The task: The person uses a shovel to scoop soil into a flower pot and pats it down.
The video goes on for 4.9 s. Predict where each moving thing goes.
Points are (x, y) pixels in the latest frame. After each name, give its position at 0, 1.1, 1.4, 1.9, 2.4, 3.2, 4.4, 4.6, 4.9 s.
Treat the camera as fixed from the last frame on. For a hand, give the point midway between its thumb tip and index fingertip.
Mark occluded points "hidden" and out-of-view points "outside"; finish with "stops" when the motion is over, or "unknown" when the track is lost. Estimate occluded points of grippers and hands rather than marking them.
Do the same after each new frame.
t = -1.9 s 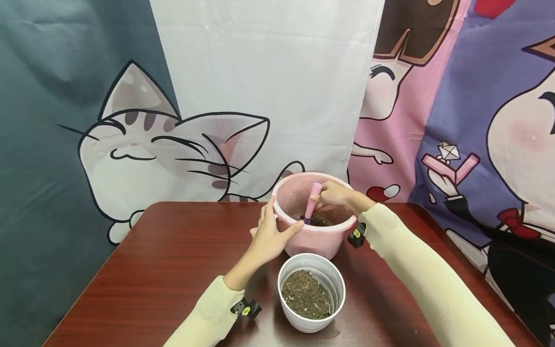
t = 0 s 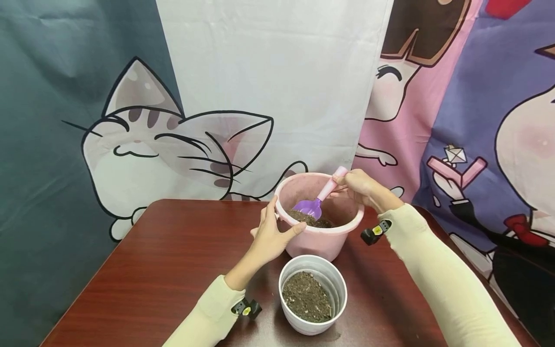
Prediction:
purple shovel with pink handle: (318, 200) (336, 189) (342, 189) (344, 198) (353, 211) (359, 260) (366, 254) (364, 253) (369, 242)
left hand: (290, 210) (286, 230) (296, 253) (303, 289) (303, 286) (303, 285) (304, 284) (304, 284) (299, 271)
right hand: (333, 182) (356, 174) (357, 179) (366, 188) (381, 201) (387, 246) (391, 244) (392, 242) (397, 229)

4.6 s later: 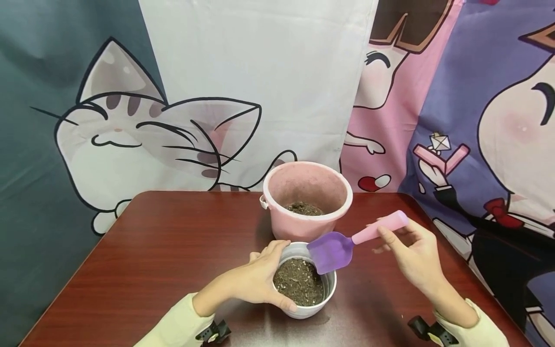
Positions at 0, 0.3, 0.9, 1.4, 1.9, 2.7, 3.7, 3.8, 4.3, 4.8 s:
purple shovel with pink handle: (352, 240) (357, 230) (332, 177) (304, 186) (302, 193) (298, 202) (298, 205) (298, 205) (300, 207) (302, 203)
left hand: (293, 272) (288, 260) (276, 194) stops
right hand: (379, 228) (384, 216) (345, 165) (310, 169) (304, 176) (300, 187) (300, 192) (299, 193) (301, 194) (306, 186)

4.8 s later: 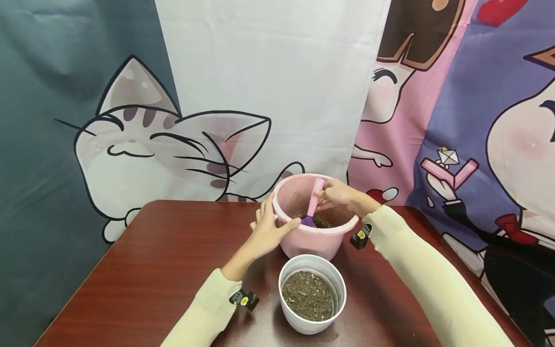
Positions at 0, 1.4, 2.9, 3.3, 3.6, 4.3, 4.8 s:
purple shovel with pink handle: (310, 213) (324, 194) (356, 213) (361, 252) (357, 263) (363, 261) (361, 254)
left hand: (285, 204) (286, 205) (301, 281) stops
right hand: (315, 196) (339, 178) (382, 201) (391, 236) (383, 251) (388, 248) (384, 243)

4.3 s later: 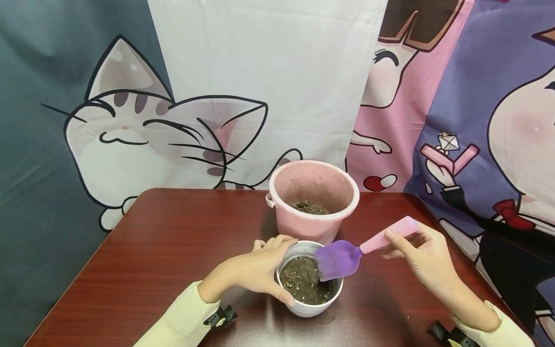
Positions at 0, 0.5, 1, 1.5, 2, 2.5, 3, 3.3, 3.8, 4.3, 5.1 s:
purple shovel with pink handle: (361, 250) (359, 243) (359, 238) (370, 202) (345, 174) (326, 177) (323, 183) (322, 183) (321, 186) (321, 190) (317, 200)
left hand: (299, 273) (298, 272) (293, 267) (286, 222) (282, 191) (285, 195) stops
right hand: (386, 236) (382, 232) (382, 219) (398, 182) (366, 160) (336, 166) (326, 170) (325, 172) (325, 177) (325, 179) (320, 185)

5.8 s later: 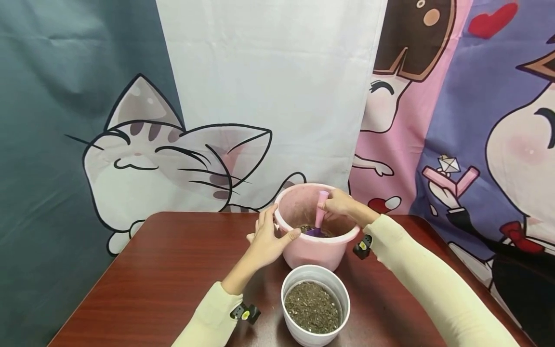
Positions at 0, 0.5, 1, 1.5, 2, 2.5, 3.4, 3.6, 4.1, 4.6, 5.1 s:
purple shovel with pink handle: (317, 225) (314, 225) (313, 221) (317, 213) (329, 206) (335, 203) (345, 208) (344, 209) (347, 208) (351, 219) (346, 260)
left hand: (288, 216) (288, 216) (287, 216) (288, 217) (289, 216) (294, 219) (298, 292) stops
right hand: (320, 202) (319, 212) (321, 205) (329, 196) (344, 188) (354, 188) (363, 196) (365, 197) (371, 194) (375, 204) (371, 240)

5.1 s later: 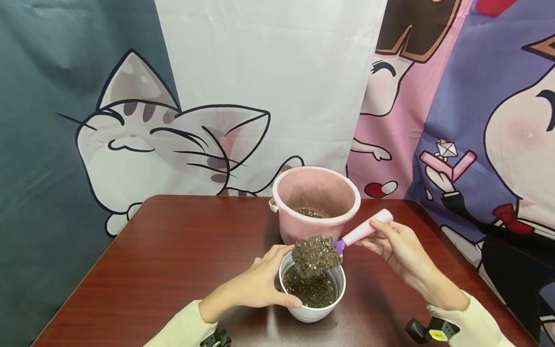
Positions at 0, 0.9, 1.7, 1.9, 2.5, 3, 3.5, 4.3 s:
purple shovel with pink handle: (343, 243) (349, 252) (354, 254) (355, 250) (351, 241) (349, 237) (355, 231) (334, 176)
left hand: (298, 273) (298, 273) (298, 273) (298, 273) (298, 272) (298, 272) (296, 273) (286, 205)
right hand: (368, 224) (373, 232) (376, 234) (375, 228) (367, 222) (361, 218) (374, 206) (349, 158)

